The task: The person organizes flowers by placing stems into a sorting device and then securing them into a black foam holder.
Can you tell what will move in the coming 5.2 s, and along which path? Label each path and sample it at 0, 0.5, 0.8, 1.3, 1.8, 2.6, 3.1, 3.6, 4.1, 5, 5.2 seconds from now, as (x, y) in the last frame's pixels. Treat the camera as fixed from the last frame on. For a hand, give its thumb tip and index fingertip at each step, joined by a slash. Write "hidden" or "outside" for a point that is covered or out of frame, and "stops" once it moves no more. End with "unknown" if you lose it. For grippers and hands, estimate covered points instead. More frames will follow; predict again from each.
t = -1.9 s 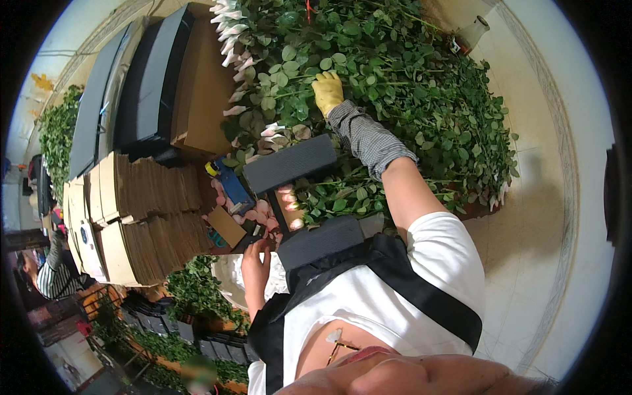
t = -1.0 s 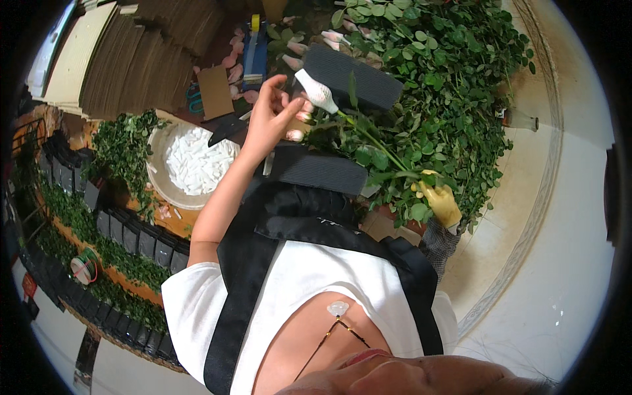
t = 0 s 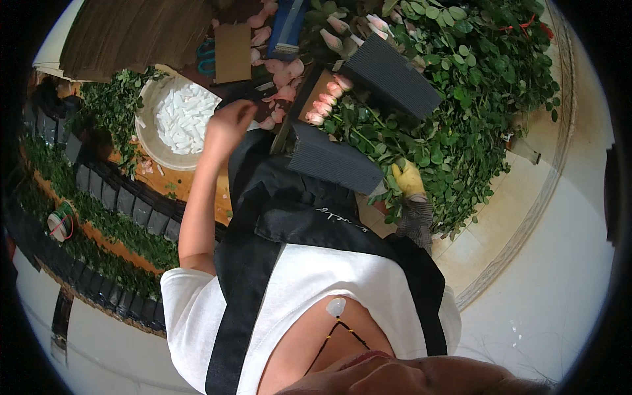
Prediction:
row of pink roses: (348, 126) (337, 112) (334, 111) (333, 110) (331, 110) (328, 103) (326, 99) (330, 102) (349, 112) (319, 91) hidden
black corrugated wrapping sheet: hidden hidden hidden hidden hidden hidden hidden hidden hidden (406, 68) (377, 70)
left hand: (252, 108)/(250, 105) (302, 103)/(305, 92) (300, 106)/(307, 93) (338, 133)/(329, 125) (336, 133)/(326, 124) (337, 128)/(328, 116) (334, 122)/(326, 112) (329, 108)/(319, 88) (338, 108)/(320, 89) (316, 94)/(307, 113) (305, 113)/(291, 114)
right hand: (394, 167)/(401, 164) (326, 127)/(335, 119) (319, 127)/(329, 119) (334, 123)/(331, 114) (330, 108)/(335, 92) (342, 99)/(345, 90) (339, 99)/(337, 84) (372, 94)/(380, 78) unknown

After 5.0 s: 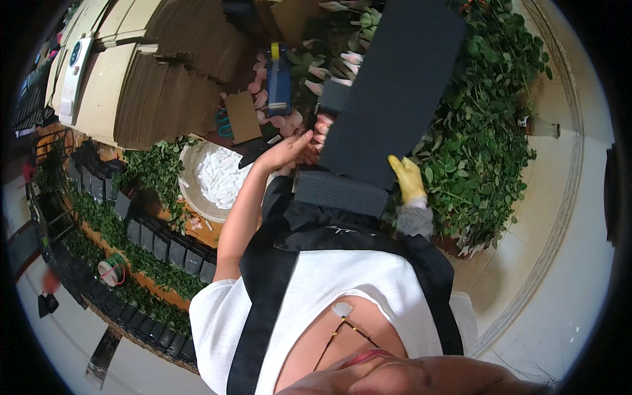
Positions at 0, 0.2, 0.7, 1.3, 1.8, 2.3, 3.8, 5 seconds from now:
black corrugated wrapping sheet: (390, 89) (367, 100) (360, 107) (361, 103) (355, 112) (365, 111) (368, 117) (361, 107)
small brown cardboard piece: (243, 117) (243, 117) (243, 117) (243, 117) (239, 108) (332, 140) (333, 146) (316, 133)
left hand: (316, 136)/(316, 154) (317, 155)/(307, 159) (309, 161)/(295, 158) (346, 115)/(349, 104) (247, 117)/(232, 110) (334, 136)/(323, 138) (274, 159)/(274, 153) (310, 142)/(311, 140)
right hand: (392, 157)/(396, 168) (379, 151)/(382, 158) (334, 152)/(326, 126) (338, 154)/(332, 126) (339, 152)/(330, 124) (351, 145)/(344, 136) (350, 160)/(342, 127) (402, 175)/(407, 172)

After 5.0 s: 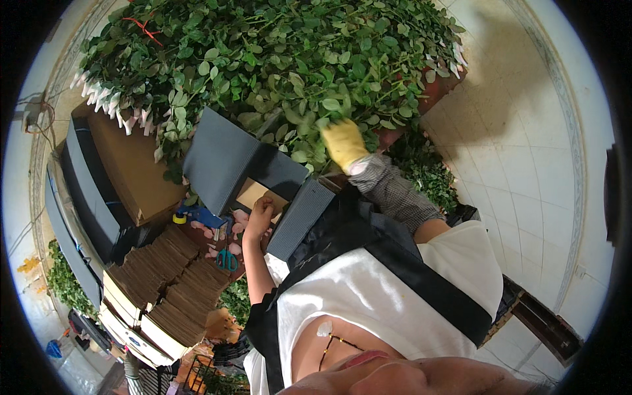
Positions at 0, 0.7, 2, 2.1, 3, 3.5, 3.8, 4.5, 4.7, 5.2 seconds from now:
small brown cardboard piece: (261, 198) (262, 194) (264, 194) (264, 193) (247, 197) stops
few pink roses with leafy stems: hidden hidden (193, 53) (209, 68) (317, 163) (311, 166) (308, 171) (308, 172) stops
pink rose with leafy stem: hidden hidden hidden hidden hidden hidden (233, 81) (231, 84) (201, 48) hidden
white mesh bud sleeve: hidden hidden (139, 146) (152, 162) (273, 210) hidden hidden hidden hidden hidden
left hand: (270, 204)/(271, 199) (277, 199)/(276, 199) (282, 190)/(275, 189) (281, 189)/(274, 187) (278, 206)/(275, 200) (280, 211)/(277, 202) (281, 209)/(272, 196) (278, 212)/(274, 198) (278, 210)/(270, 200) (278, 210)/(269, 201)
right hand: (320, 137)/(319, 130) (309, 143)/(306, 131) outside (264, 11)/(238, 11) (351, 129)/(337, 128) (344, 140)/(340, 139) (291, 86)/(280, 71) (258, 76)/(251, 73) (242, 23)/(234, 16) (258, 62)/(240, 51)

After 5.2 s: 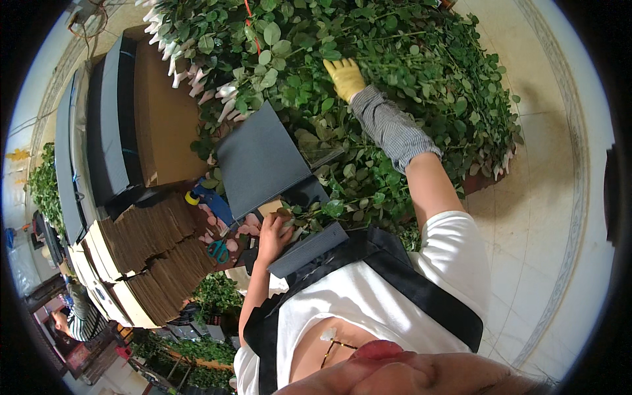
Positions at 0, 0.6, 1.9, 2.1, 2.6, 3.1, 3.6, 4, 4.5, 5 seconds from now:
few pink roses with leafy stems: (331, 212) (331, 210) (331, 210) (331, 211) (330, 211) (320, 218) (329, 210) (330, 211) (334, 207) (322, 213)
bunch of net-sleeved roses: (301, 79) (286, 51) (287, 86) stops
pink rose with leafy stem: hidden hidden hidden (355, 93) (377, 123) (323, 189) (329, 197) (331, 194) (333, 185) (323, 188)
pink rose with leafy stem: hidden hidden (311, 101) (311, 101) (311, 101) (311, 101) (311, 101) (328, 101) (369, 135) (322, 185)
left hand: (290, 229)/(286, 218) (292, 227)/(289, 216) (292, 225)/(283, 208) (292, 225)/(284, 209) (293, 222)/(285, 204) (291, 224)/(281, 208) (292, 224)/(283, 209) (293, 224)/(282, 209) (295, 216)/(285, 202) (294, 216)/(287, 205)
right hand: (337, 79)/(326, 59) (325, 4)/outside (362, 142)/(354, 124) (377, 85)/(374, 78) (405, 122)/(391, 109) (345, 189)/(345, 192) (346, 110)/(338, 92) (344, 98)/(345, 99) (447, 91)/(431, 73) (358, 184)/(349, 176)

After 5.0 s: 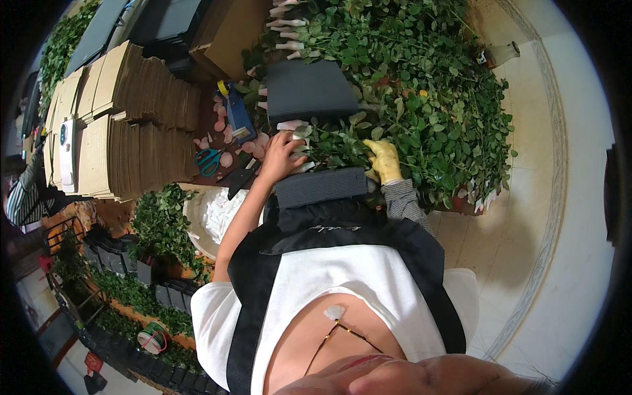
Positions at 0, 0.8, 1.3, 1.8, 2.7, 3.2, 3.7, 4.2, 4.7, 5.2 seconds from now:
few pink roses with leafy stems: (338, 158) (310, 156) (313, 159) (310, 157) (307, 155) stops
pink rose with leafy stem: (341, 143) (324, 136) (324, 136) (324, 136) (317, 138) (320, 137) hidden hidden hidden hidden
pink rose with leafy stem: (344, 138) (328, 127) (328, 127) (328, 127) (328, 127) (323, 124) (330, 126) (324, 128) hidden hidden
white mesh bud sleeve: (304, 167) (297, 168) (266, 159) (284, 161) (254, 159) (258, 154) (262, 149) (218, 220) hidden hidden
left hand: (303, 157)/(302, 142) (293, 165)/(283, 175) (255, 165)/(262, 164) (298, 161)/(295, 162) (268, 158)/(263, 162) (290, 140)/(284, 138) (281, 142)/(274, 152) (227, 214)/(216, 216) (288, 157)/(289, 154) (286, 161)/(289, 153)
right hand: (371, 153)/(367, 143) (319, 170)/(320, 167) (318, 172)/(321, 166) (318, 159)/(322, 159) (311, 146)/(312, 137) (315, 140)/(318, 135) (317, 134)/(329, 131) (316, 136)/(320, 130) (309, 145)/(304, 134) (312, 159)/(313, 150)

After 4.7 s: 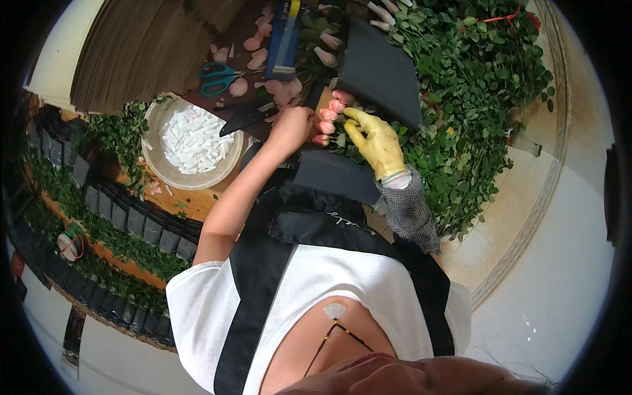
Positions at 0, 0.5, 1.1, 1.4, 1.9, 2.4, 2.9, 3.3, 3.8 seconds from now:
few pink roses with leafy stems: (341, 133) (338, 132) (331, 131) stops
left hand: (311, 119)/(312, 115) (306, 122)/(312, 115) (306, 121)/(312, 115) (309, 125)/(312, 119) (343, 152)/(336, 146) (343, 152)/(337, 147) (346, 139)/(338, 128) stops
right hand: (349, 127)/(350, 112) (339, 139)/(345, 130) (326, 148)/(333, 131) (321, 147)/(333, 133) (352, 122)/(356, 112) (339, 127)/(343, 114) (351, 123)/(350, 107) (352, 112)/(351, 101) (353, 113)/(351, 101)

